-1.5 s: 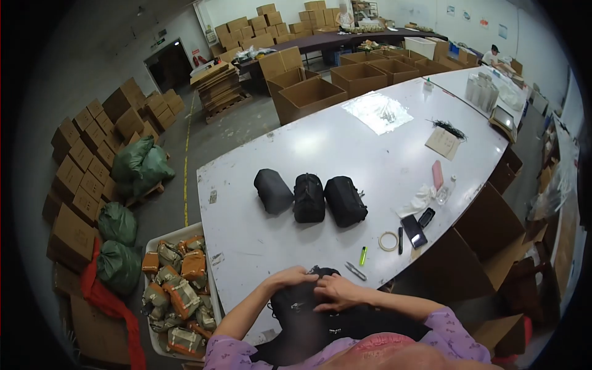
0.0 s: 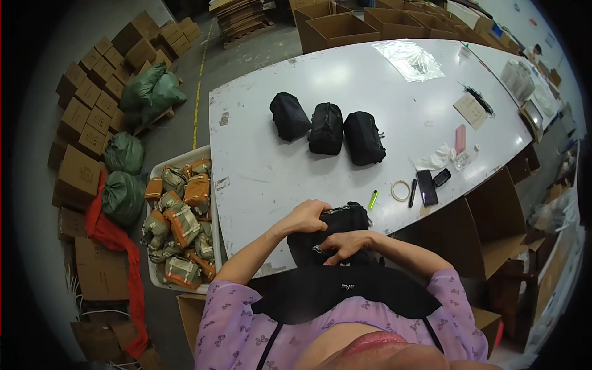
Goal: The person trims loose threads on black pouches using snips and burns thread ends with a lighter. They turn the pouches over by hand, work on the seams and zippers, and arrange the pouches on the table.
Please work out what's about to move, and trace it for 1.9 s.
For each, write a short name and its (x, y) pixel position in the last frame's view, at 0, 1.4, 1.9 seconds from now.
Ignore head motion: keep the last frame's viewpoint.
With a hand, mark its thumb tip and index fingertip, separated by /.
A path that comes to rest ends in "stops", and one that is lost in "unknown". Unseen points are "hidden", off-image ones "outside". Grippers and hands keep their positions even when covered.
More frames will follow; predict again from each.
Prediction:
left hand: (323, 227)/(328, 216) (315, 228)/(321, 222) (313, 239)/(312, 212)
right hand: (327, 265)/(330, 257) (335, 257)/(332, 245) (317, 246)/(323, 238)

